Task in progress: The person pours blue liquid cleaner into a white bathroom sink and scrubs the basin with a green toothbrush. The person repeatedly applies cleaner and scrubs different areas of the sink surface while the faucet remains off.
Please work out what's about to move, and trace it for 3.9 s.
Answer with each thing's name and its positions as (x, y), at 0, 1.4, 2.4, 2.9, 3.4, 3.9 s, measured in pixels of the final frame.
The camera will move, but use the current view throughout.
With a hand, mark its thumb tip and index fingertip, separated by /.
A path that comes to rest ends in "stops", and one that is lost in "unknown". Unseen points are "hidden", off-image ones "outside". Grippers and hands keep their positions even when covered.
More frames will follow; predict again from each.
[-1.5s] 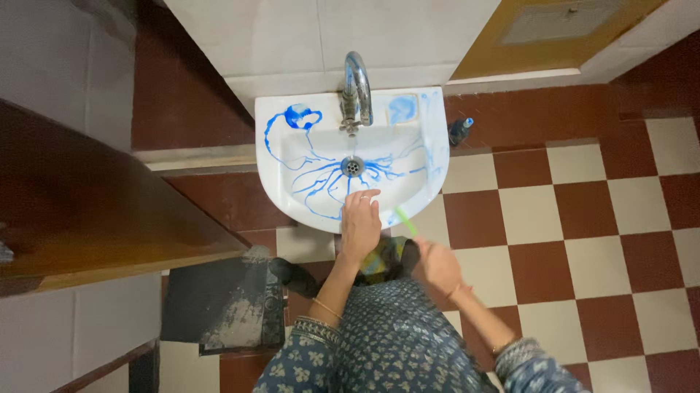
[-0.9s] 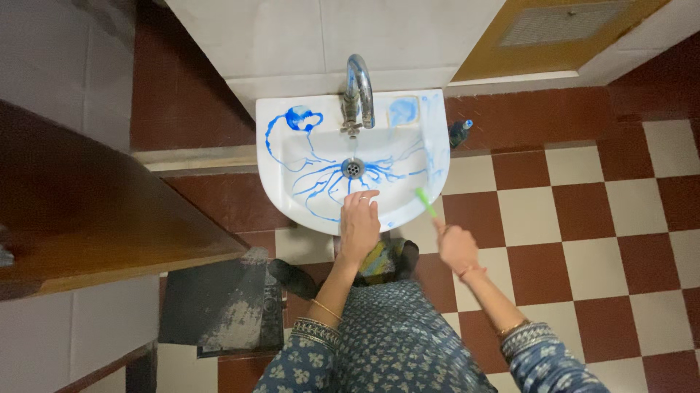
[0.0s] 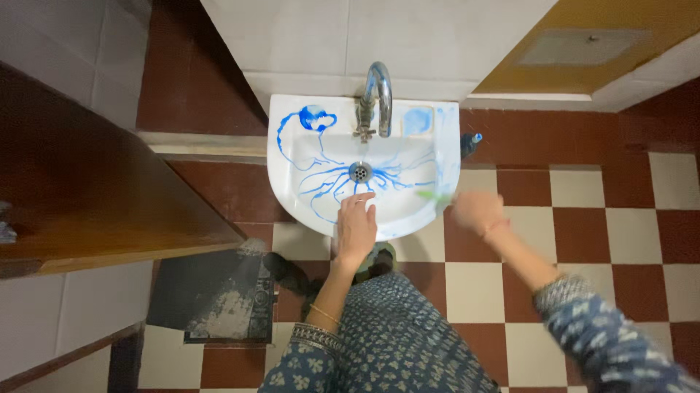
green toothbrush: (440, 199) (436, 201) (444, 204) (447, 176) (456, 185) (444, 180)
left hand: (373, 207)/(373, 194) (402, 205)/(406, 196) (421, 192)/(423, 180) (423, 185)/(424, 174) stops
right hand: (459, 208)/(462, 211) (449, 217)/(447, 226) (459, 215)/(461, 233) (461, 191)/(461, 205) (468, 193)/(471, 208) (460, 191)/(462, 202)

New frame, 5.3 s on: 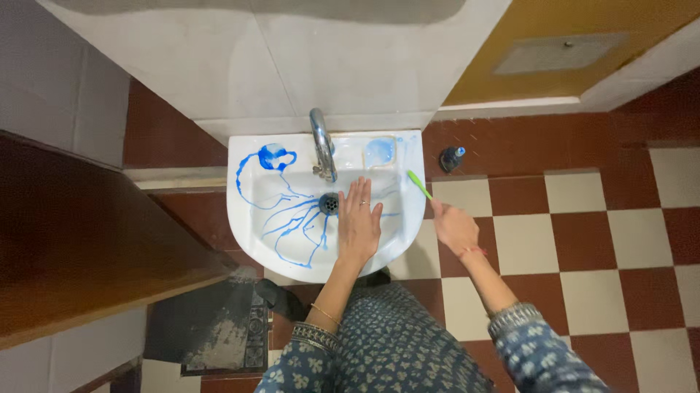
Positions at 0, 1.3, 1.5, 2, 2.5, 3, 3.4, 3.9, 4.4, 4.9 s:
green toothbrush: (422, 189) (424, 209) (431, 181) (430, 190) (418, 187) (424, 195) (431, 197) (408, 226) (394, 265) (367, 257)
left hand: (379, 206)/(366, 181) (384, 205)/(373, 181) (384, 204)/(375, 181) (384, 203)/(375, 180) (382, 204)/(371, 181) (381, 204)/(370, 184) (378, 206)/(368, 187) (366, 217)/(358, 197) (344, 249)/(341, 225) (329, 256)/(327, 233)
right hand: (434, 202)/(436, 212) (438, 220)/(440, 231) (441, 198)/(446, 213) (442, 202)/(445, 219) (432, 197)/(436, 206) (439, 200)/(447, 211) (439, 204)/(451, 219) (423, 238)/(434, 256) (401, 282)/(406, 300) (378, 282)/(383, 292)

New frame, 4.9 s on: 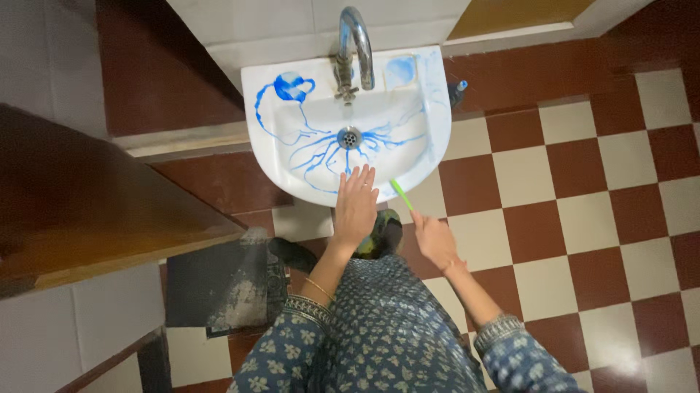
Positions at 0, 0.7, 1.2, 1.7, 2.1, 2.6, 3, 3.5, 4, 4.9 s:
green toothbrush: (404, 196) (396, 209) (396, 195) (408, 197) (405, 208) (388, 218) (383, 214) (381, 171) (323, 112) (322, 131)
left hand: (377, 191)/(372, 169) (370, 197)/(364, 174) (368, 197)/(363, 174) (361, 196)/(356, 175) (357, 197)/(353, 176) (358, 198)/(352, 176) (357, 196)/(352, 175) (326, 189)/(318, 169) (308, 175)/(295, 155) (311, 172)/(300, 153)
right hand: (420, 217)/(422, 228) (410, 227)/(414, 235) (404, 213)/(410, 231) (414, 213)/(417, 228) (409, 224)/(411, 233) (398, 239)/(402, 246) (398, 232)/(405, 250) (396, 180)/(404, 183) (338, 134)/(335, 118) (348, 144)/(334, 134)

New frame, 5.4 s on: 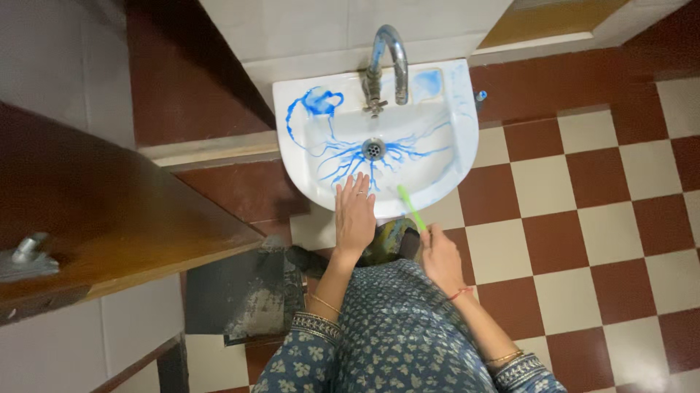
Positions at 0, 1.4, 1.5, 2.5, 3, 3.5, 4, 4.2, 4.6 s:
green toothbrush: (412, 211) (423, 225) (413, 219) (419, 217) (404, 213) (408, 211) (384, 223) (406, 207) (404, 212)
left hand: (372, 196)/(366, 176) (389, 206)/(383, 185) (390, 206)/(385, 185) (387, 207)/(381, 186) (386, 214)/(378, 194) (367, 213)/(362, 192) (358, 209)/(354, 188) stops
right hand: (423, 232)/(426, 233) (431, 245)/(431, 253) (427, 243)/(426, 246) (429, 238)/(428, 244) (413, 230)/(412, 235) (409, 232)/(407, 235) (389, 242)/(388, 245) (405, 239)/(406, 238) (403, 236)/(402, 243)

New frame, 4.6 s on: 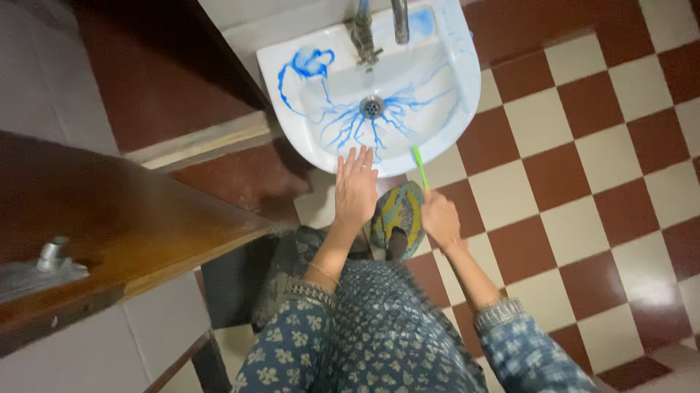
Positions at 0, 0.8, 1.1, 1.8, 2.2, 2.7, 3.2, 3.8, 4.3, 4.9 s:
green toothbrush: (422, 171) (425, 171) (373, 185) (415, 187) (413, 168) (377, 171) (380, 179) (413, 174) (415, 174) (383, 174)
left hand: (375, 172)/(369, 149) (368, 174)/(364, 151) (364, 172)/(360, 150) (360, 171)/(356, 148) (361, 166)/(356, 143) (354, 168)/(349, 146) (348, 172)/(343, 149) (348, 171)/(344, 148) (349, 171)/(345, 149) (355, 170)/(351, 148)
right hand: (424, 195)/(423, 203) (424, 195)/(423, 199) (375, 199)/(381, 209) (432, 199)/(436, 197) (430, 176)/(437, 176) (386, 191)/(388, 196) (385, 201)/(383, 206) (408, 197)/(407, 203) (414, 190)/(412, 201) (393, 190)/(398, 200)

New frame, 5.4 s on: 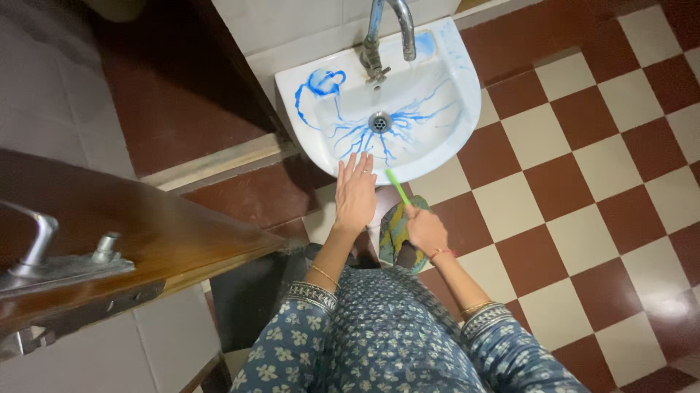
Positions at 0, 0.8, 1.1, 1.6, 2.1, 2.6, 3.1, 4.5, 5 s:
green toothbrush: (399, 190) (421, 182) (440, 177) (422, 178) (438, 183) (423, 170) (446, 183) (460, 155) (475, 155)
left hand: (373, 176)/(369, 155) (370, 179)/(366, 157) (373, 178)/(369, 158) (376, 178)/(373, 158) (383, 176)/(379, 154) (387, 175)/(382, 154) (411, 171)/(405, 151) (431, 163)/(424, 145) (442, 155)/(434, 138)
right hand: (409, 207)/(411, 215) (427, 203)/(430, 209) (440, 193)/(442, 204) (432, 196)/(435, 206) (441, 195)/(441, 206) (433, 190)/(435, 204) (456, 195)/(456, 205) (473, 170)/(476, 184) (487, 164)/(491, 176)

